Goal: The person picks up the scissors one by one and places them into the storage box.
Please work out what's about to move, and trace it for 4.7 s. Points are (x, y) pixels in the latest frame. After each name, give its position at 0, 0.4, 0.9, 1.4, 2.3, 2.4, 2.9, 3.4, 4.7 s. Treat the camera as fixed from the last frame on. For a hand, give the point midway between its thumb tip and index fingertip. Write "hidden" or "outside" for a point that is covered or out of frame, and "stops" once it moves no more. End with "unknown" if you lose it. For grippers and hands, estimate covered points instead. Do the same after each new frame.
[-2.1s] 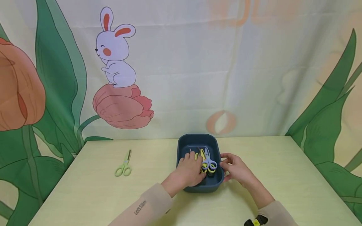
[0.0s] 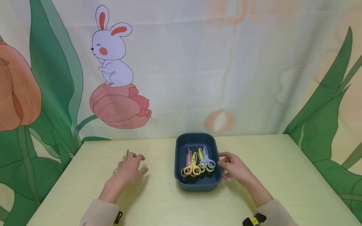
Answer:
light green scissors: (123, 161) (123, 161) (124, 163) (124, 164) (126, 163) (126, 163) (125, 162) (125, 162) (131, 155)
left hand: (146, 158) (136, 160) unknown

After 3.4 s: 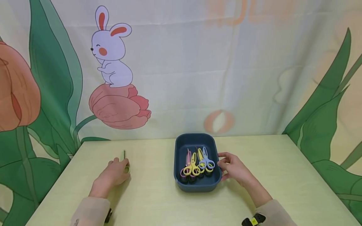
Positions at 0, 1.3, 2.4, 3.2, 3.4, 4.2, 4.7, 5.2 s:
light green scissors: (124, 162) (130, 155) (147, 148) (166, 148) (172, 148) (189, 147) (190, 153) hidden
left hand: (130, 164) (137, 157) (151, 154) (168, 153) (172, 154) (188, 153) (190, 156) unknown

